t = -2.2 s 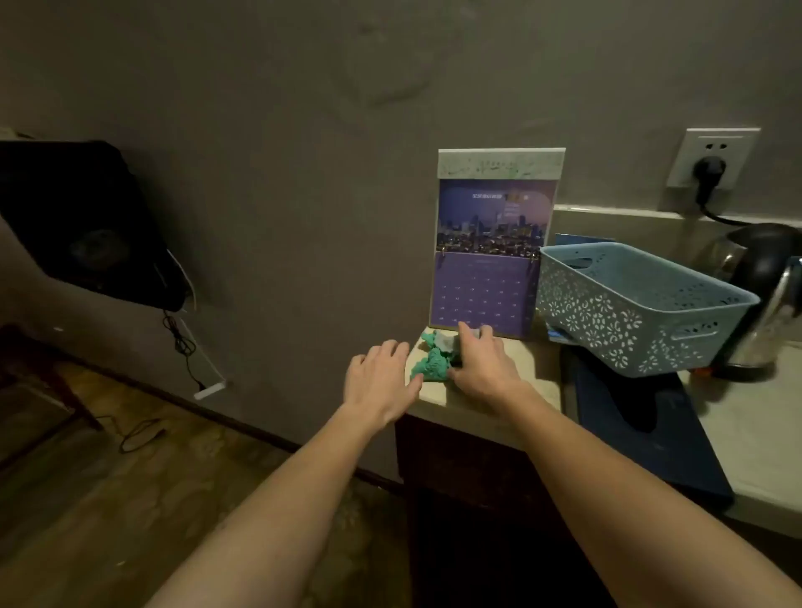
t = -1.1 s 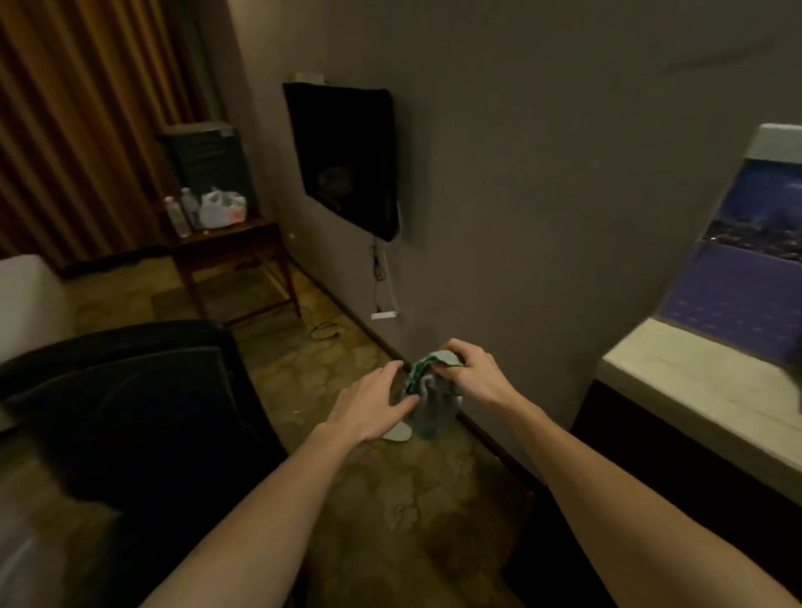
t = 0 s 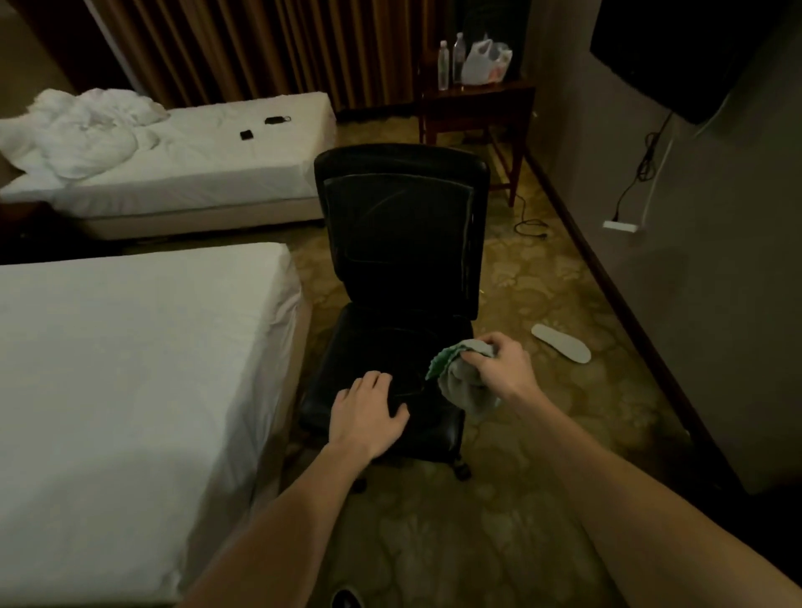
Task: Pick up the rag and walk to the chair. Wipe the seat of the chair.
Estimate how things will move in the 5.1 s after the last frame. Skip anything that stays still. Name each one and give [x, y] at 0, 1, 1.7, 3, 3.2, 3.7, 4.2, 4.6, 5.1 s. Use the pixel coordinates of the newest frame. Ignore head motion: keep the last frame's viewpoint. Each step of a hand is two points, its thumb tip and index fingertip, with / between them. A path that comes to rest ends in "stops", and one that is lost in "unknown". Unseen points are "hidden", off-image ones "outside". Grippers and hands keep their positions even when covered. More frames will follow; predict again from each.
green and grey rag: [461, 376] [401, 409] [396, 398] [370, 389] [365, 392] [434, 374] [397, 380] [430, 371] [443, 404]
left hand: [406, 397]/[391, 368] [356, 408]/[352, 394] [328, 405]/[323, 396] [327, 413]/[315, 393] [329, 410]/[316, 392] [348, 401]/[333, 386] [367, 406]/[353, 389] [388, 412]/[376, 388] [426, 430]/[419, 396]
right hand: [463, 348]/[470, 348] [399, 389]/[402, 386] [385, 404]/[388, 384] [355, 399]/[363, 384] [363, 401]/[366, 387] [421, 380]/[432, 376] [393, 389]/[394, 378] [422, 378]/[428, 375] [437, 411]/[444, 394]

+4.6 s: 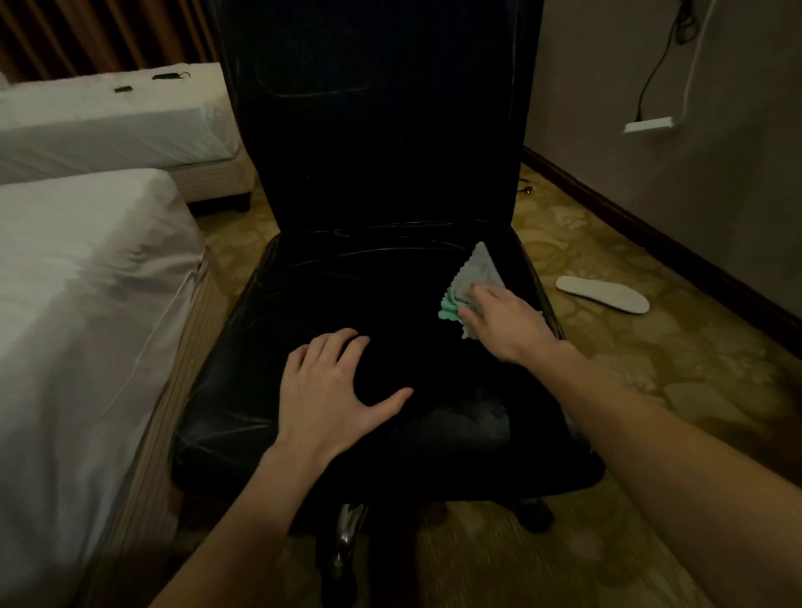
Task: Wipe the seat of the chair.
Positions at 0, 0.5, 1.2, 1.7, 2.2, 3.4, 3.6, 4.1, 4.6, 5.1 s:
green and grey rag: [476, 292] [532, 347] [556, 341] [546, 318] [564, 397] [496, 416] [571, 399] [561, 390] [399, 415] [351, 434]
left hand: [406, 386]/[365, 341] [518, 411]/[469, 342] [533, 412]/[492, 333] [542, 402]/[494, 333] [510, 369]/[495, 335] [492, 368]/[494, 332] [498, 365]/[498, 328] [497, 355]/[499, 324] [228, 404]/[220, 371] [195, 462]/[226, 459]
right hand: [462, 308]/[471, 306] [526, 362]/[527, 326] [561, 351]/[556, 318] [555, 323]/[550, 296] [577, 440]/[567, 398] [511, 462]/[493, 415] [581, 435]/[572, 386] [573, 441]/[554, 397] [412, 455]/[380, 414] [371, 483]/[339, 448]

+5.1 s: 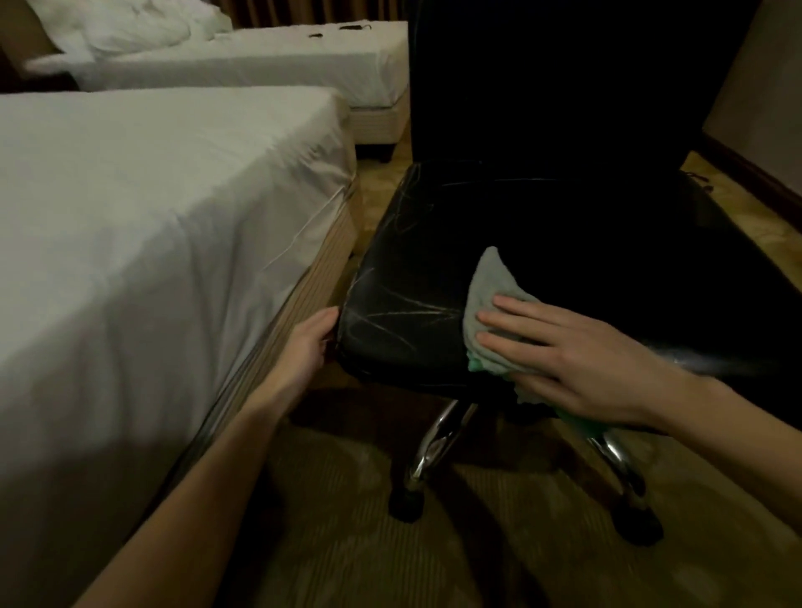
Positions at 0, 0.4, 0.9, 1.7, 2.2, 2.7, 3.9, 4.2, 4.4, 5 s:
green and grey rag: [499, 320] [418, 313] [383, 310] [367, 312] [376, 351] [360, 331] [412, 330] [437, 239] [423, 244] [422, 238]
left hand: [337, 315]/[362, 322] [340, 315]/[359, 313] [345, 324]/[361, 307] [355, 360]/[356, 375] [369, 383]/[385, 364] [374, 383]/[386, 369] [352, 341]/[372, 332] [345, 333]/[362, 347] [353, 341]/[362, 321] [373, 290]/[373, 268]
right hand: [511, 370]/[479, 333] [440, 379]/[407, 332] [372, 351]/[352, 300] [345, 344]/[344, 304] [368, 378]/[363, 334] [357, 386]/[355, 334] [371, 285]/[367, 259] [416, 210]/[423, 210] [401, 226]/[405, 229] [391, 215]/[390, 205]

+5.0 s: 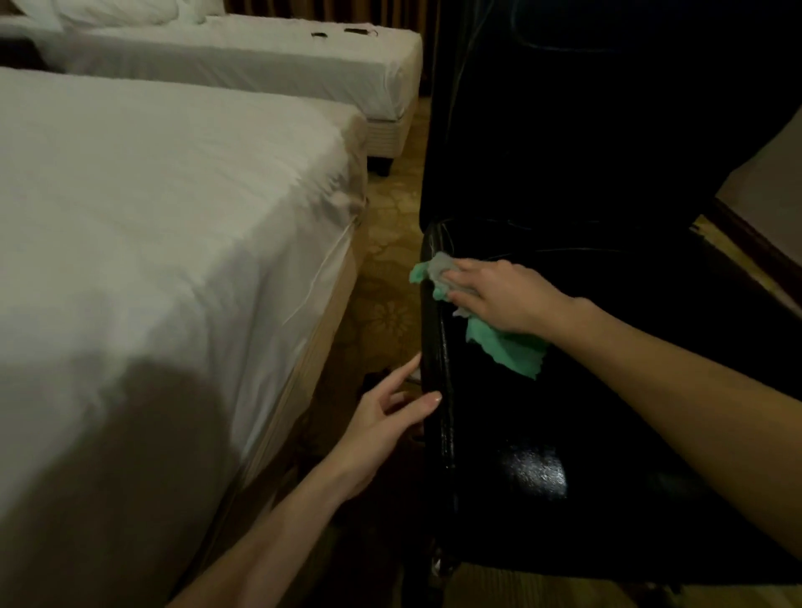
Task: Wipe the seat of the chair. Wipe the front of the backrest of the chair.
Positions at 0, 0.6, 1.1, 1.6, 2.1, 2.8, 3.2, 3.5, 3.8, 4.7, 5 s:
green and grey rag: [480, 316] [479, 329] [464, 251] [472, 264] [497, 252] [589, 256] [501, 262] [588, 256] [733, 302] [642, 241] [638, 234]
black leather swivel chair: [589, 270] [589, 270] [589, 270] [589, 270] [589, 270] [589, 270] [589, 270] [589, 270] [575, 274] [599, 254] [605, 256]
left hand: [438, 395]/[424, 351] [444, 343]/[434, 307] [439, 326]/[423, 302] [447, 324]/[435, 284] [451, 316]/[443, 279] [456, 314]/[451, 271] [476, 311]/[472, 270] [484, 312]/[486, 268] [519, 318]/[517, 274] [662, 332]/[628, 290] [669, 343]/[623, 291]
right hand: [447, 288]/[441, 270] [440, 306]/[421, 283] [443, 224]/[446, 226] [449, 236]/[439, 226] [471, 242]/[469, 236] [582, 231]/[573, 222] [492, 260]/[479, 243] [593, 263]/[579, 242] [733, 292]/[717, 290] [652, 240]/[629, 221] [647, 241]/[626, 231]

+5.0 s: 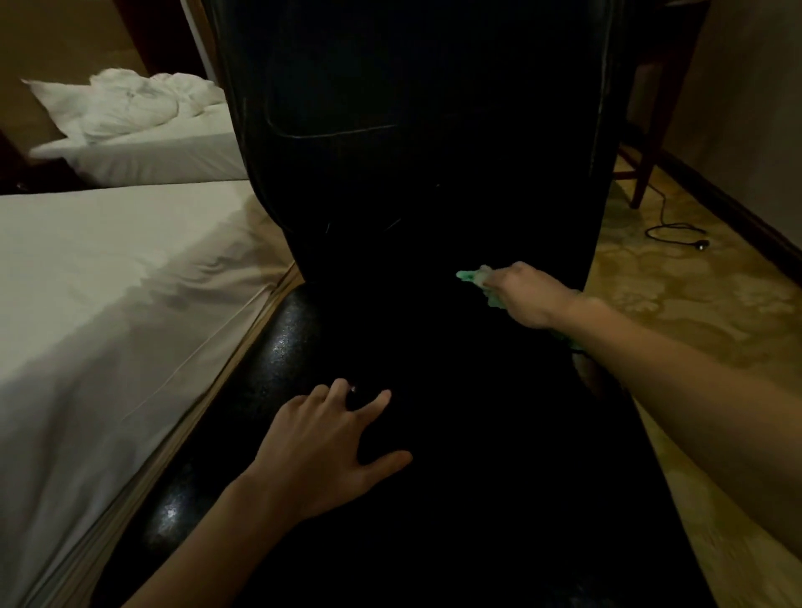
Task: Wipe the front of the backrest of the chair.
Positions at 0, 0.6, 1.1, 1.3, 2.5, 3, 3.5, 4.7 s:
green and grey rag: [495, 290] [552, 292] [526, 354] [567, 307] [580, 286] [605, 328] [579, 295] [636, 370]
black leather swivel chair: [426, 326] [426, 326] [426, 326] [426, 326] [437, 321] [443, 327] [441, 321] hidden
left hand: [403, 451]/[393, 381] [476, 454]/[465, 376] [496, 457]/[479, 386] [492, 462]/[476, 389] [518, 515]/[503, 416] [520, 519]/[512, 422] [506, 514]/[506, 416] unknown
right hand: [503, 296]/[484, 286] [553, 291]/[538, 285] [551, 374]/[523, 354] [578, 311]/[559, 311] [587, 285]/[587, 268] [603, 319]/[595, 301] [586, 288]/[579, 274] [640, 352]/[631, 334]

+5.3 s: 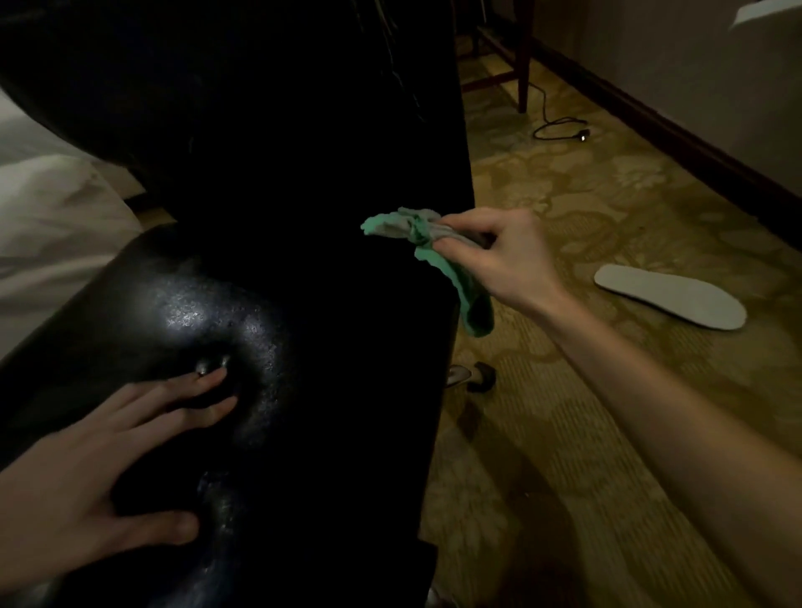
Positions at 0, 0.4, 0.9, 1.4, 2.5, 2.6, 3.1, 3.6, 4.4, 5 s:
green and grey rag: [436, 248] [389, 347] [397, 468] outside [302, 559] [214, 588] outside outside outside outside
black leather swivel chair: [276, 288] [236, 350] [228, 433] [244, 426] [107, 495] [85, 516] [101, 502] [30, 453] stops
left hand: [196, 536]/[226, 398] [197, 526]/[241, 407] [235, 468]/[258, 371] [267, 468]/[264, 362] outside outside outside outside outside outside
right hand: [444, 241]/[440, 220] [411, 352]/[413, 318] [410, 481]/[422, 432] outside/[477, 604] [302, 593]/[314, 540] outside/[230, 589] outside outside outside outside

